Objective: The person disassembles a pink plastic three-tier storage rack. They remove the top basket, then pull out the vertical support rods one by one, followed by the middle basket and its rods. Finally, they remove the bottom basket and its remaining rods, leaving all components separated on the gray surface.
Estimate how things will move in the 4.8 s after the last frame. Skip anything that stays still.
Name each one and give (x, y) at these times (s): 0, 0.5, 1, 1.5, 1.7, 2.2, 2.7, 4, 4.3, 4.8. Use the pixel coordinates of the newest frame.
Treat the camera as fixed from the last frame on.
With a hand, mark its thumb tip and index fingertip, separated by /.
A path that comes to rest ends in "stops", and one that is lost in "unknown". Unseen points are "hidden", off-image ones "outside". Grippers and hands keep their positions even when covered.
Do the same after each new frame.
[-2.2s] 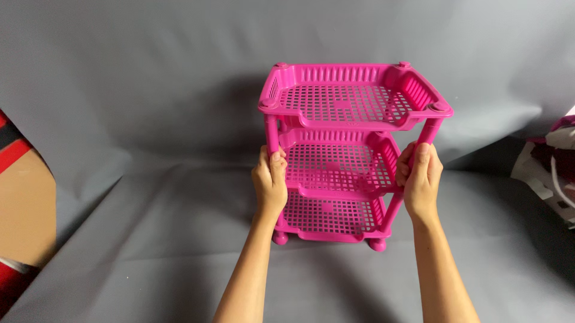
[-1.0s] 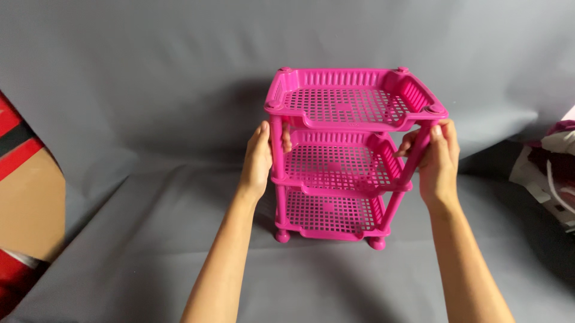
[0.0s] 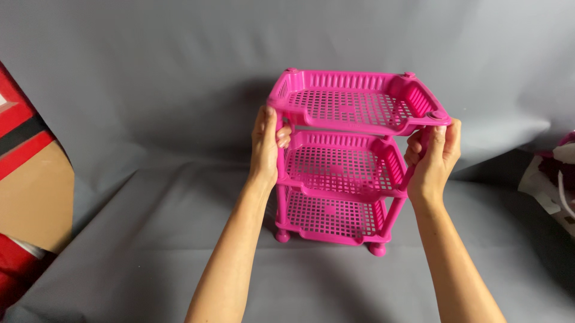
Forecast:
pink perforated basket tray: (358, 102) (358, 102) (353, 100) (325, 98) (319, 99) (322, 98) (334, 95) (325, 73) (363, 82) (465, 188)
pink plastic tiered rack: (338, 188) (338, 186) (336, 187) (304, 185) (302, 185) (323, 188) (328, 189) (328, 181) (294, 182) (294, 182)
pink support rod: (391, 135) (390, 137) (388, 133) (384, 141) (382, 144) (378, 152) (389, 151) (320, 156) (324, 155) (332, 155)
pink support rod: (418, 160) (418, 157) (416, 154) (379, 158) (374, 160) (294, 160) (285, 150) (256, 127) (267, 125) (267, 125)
pink support rod: (280, 148) (281, 144) (279, 143) (252, 130) (248, 133) (265, 113) hidden hidden hidden (351, 85)
pink support rod: hidden hidden hidden (288, 123) (286, 125) hidden hidden (390, 116) (398, 112) (412, 106)
left hand: (270, 108)/(278, 119) (275, 114)/(285, 115) (272, 112)/(281, 114) (386, 161)/(367, 136) (381, 160)/(365, 131) (299, 132)/(289, 117) (282, 124)/(277, 116) (328, 128)/(317, 117) (382, 162)/(368, 149) (352, 164)/(322, 135)
right hand: (439, 121)/(430, 125) (439, 120)/(430, 125) (449, 118)/(429, 122) (417, 125)/(409, 117) (398, 94)/(387, 89) (391, 111)/(383, 111) (416, 123)/(403, 124) (407, 68)/(398, 62) (457, 81)/(425, 76) (510, 176)/(499, 173)

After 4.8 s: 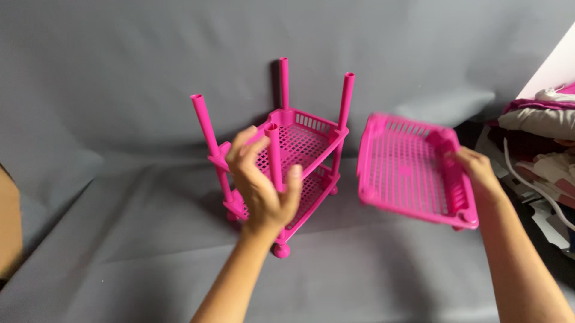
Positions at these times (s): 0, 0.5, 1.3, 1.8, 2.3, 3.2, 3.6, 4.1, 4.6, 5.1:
pink perforated basket tray: (413, 172) (383, 213) (374, 216) stops
pink plastic tiered rack: (287, 170) (286, 178) (277, 180) (278, 179) (278, 180) (278, 180) (279, 179) (279, 179) (284, 179) (290, 178)
pink support rod: (275, 158) (276, 165) (314, 154) (317, 155) (313, 155) (309, 159) (306, 156) (308, 161) (361, 165) (370, 220)
pink support rod: (206, 126) (209, 134) (217, 152) (223, 152) (223, 153) (224, 152) (225, 152) (226, 152) (228, 147) (233, 145)
pink support rod: (285, 84) (287, 94) (259, 98) (256, 96) (254, 97) (255, 99) (256, 97) (259, 96) (261, 97) (267, 95)
pink support rod: (346, 101) (346, 111) (327, 102) (325, 99) (323, 99) (325, 100) (327, 99) (330, 99) (333, 99) (334, 97)
left hand: (297, 164)/(261, 139) (277, 183)/(285, 183) (311, 201)/(292, 194) (311, 198)/(291, 196) (310, 199)/(291, 194) (311, 197)/(292, 195) (311, 197)/(292, 195) (311, 198)/(292, 195) (305, 201)/(295, 175) (236, 156)/(236, 143)
right hand: (451, 156)/(442, 154) (410, 194)/(411, 194) (305, 149)/(307, 157) (305, 133)/(316, 147) (302, 128)/(311, 153) (317, 134)/(313, 144) (305, 141)/(313, 150) (308, 133)/(318, 153) (371, 144)/(359, 151) (361, 197)/(370, 192)

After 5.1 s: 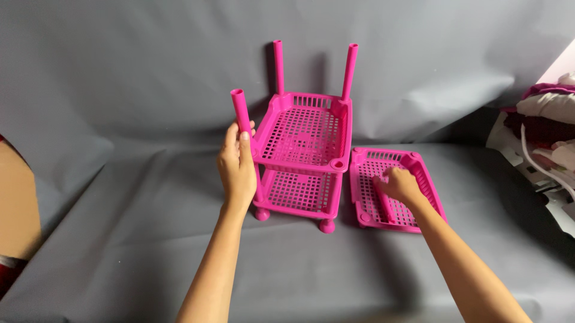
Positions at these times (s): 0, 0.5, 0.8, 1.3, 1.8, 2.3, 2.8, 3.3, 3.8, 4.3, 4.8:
pink plastic tiered rack: (302, 156) (296, 161) (285, 166) (283, 163) (282, 163) (280, 164) (281, 163) (282, 162) (281, 162) (292, 156) (291, 158)
pink support rod: (384, 200) (371, 203) stops
pink support rod: (243, 121) (262, 146) (313, 154) (326, 138) (326, 137) (322, 134) (323, 138) (322, 134) (338, 117) (409, 201) (405, 202)
pink support rod: (279, 67) (235, 83) (212, 105) (211, 107) (212, 109) (210, 110) (210, 111) (209, 108) (209, 109) (215, 100) (213, 104)
pink support rod: (349, 72) (306, 71) (271, 77) (260, 76) (259, 76) (257, 77) (257, 78) (256, 75) (256, 76) (263, 68) (260, 71)
left hand: (246, 132)/(246, 119) (267, 158)/(261, 147) (310, 168)/(306, 155) (318, 180)/(309, 168) (317, 180)/(309, 172) (316, 179)/(306, 172) (318, 181)/(310, 173) (318, 179)/(309, 171) (317, 180)/(307, 172) (213, 123)/(181, 102) (220, 129)/(215, 116)
right hand: (374, 178)/(383, 173) (341, 146)/(346, 126) (350, 129)/(350, 122) (315, 134)/(319, 143) (305, 112)/(323, 134) (301, 113)/(314, 135) (301, 110)/(321, 127) (298, 111)/(315, 132) (331, 81)/(334, 104) (397, 184)/(403, 180) (358, 163)/(354, 152)

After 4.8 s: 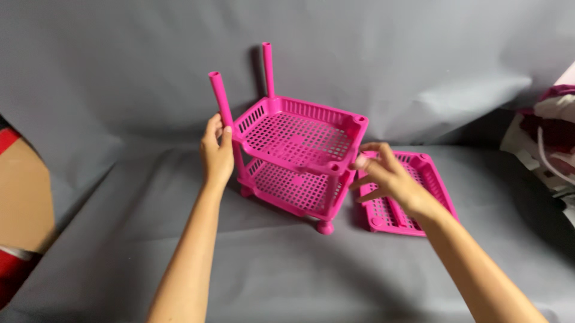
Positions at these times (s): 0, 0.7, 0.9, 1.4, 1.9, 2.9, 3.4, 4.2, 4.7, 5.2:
pink support rod: (412, 204) (397, 206) (389, 207) stops
pink support rod: (222, 102) (288, 148) (318, 149) (321, 139) (319, 138) (312, 137) (309, 141) (314, 143) (390, 165) (405, 207)
pink support rod: (269, 70) (222, 110) (237, 118) (239, 118) (237, 118) (237, 117) (236, 115) (238, 118) (242, 115) (242, 115)
left hand: (228, 127)/(224, 114) (289, 175)/(278, 159) (324, 191)/(306, 166) (325, 183)/(309, 177) (323, 182)/(308, 174) (322, 182)/(309, 175) (325, 180)/(309, 178) (323, 181)/(307, 175) (288, 171)/(281, 152) (237, 135)/(235, 122)
right hand: (364, 163)/(362, 152) (359, 136)/(370, 116) (335, 151)/(326, 136) (307, 122)/(318, 144) (306, 115)/(318, 138) (303, 98)/(323, 121) (287, 104)/(311, 129) (308, 104)/(314, 131) (384, 136)/(379, 137) (394, 179)/(407, 165)

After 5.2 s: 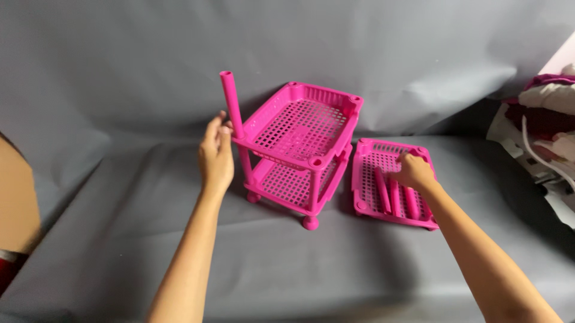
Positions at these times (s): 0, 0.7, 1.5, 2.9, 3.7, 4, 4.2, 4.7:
pink plastic tiered rack: (300, 148) (281, 152) (266, 157) (285, 155) stops
pink support rod: (394, 195) (374, 195) stops
pink support rod: (232, 104) (242, 135) (313, 133) (307, 134) (308, 134) (306, 133) stops
left hand: (226, 127)/(223, 112) (252, 172)/(242, 162) (321, 172)/(303, 168) (317, 175)/(303, 162) stops
right hand: (384, 168)/(397, 153) (323, 130)/(329, 110) (297, 93)/(321, 119) (290, 105)/(310, 125) (288, 109)/(303, 133) (292, 102)/(303, 123) (289, 110)/(299, 135) (288, 113)/(298, 138)

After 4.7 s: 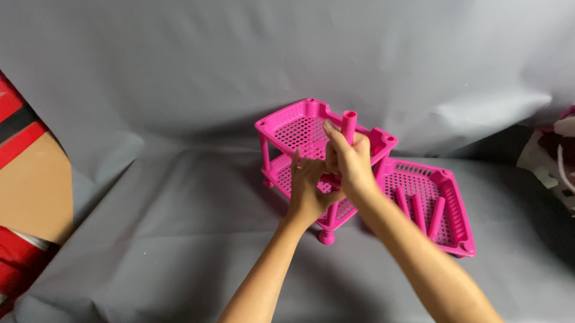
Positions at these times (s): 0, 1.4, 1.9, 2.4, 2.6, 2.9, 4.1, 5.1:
pink plastic tiered rack: (319, 165) (321, 166) (320, 165) (318, 165) (319, 165) (323, 162) (294, 173) (309, 166)
pink support rod: (344, 145) (346, 144) (345, 144) (350, 144) (396, 119) (436, 202) hidden (425, 220)
left hand: (349, 189)/(333, 175) (348, 188)/(335, 173) (346, 186)/(334, 176) (345, 186)/(334, 175) (343, 189)/(335, 175) (342, 185)/(341, 171) (302, 208)/(282, 196) (265, 165)/(259, 158)
right hand: (329, 127)/(336, 152) (330, 114)/(344, 139) (330, 110)/(342, 130) (347, 99)/(355, 124) (413, 85)/(398, 99) (412, 171)/(422, 171) (351, 136)/(349, 128) (374, 151)/(368, 154)

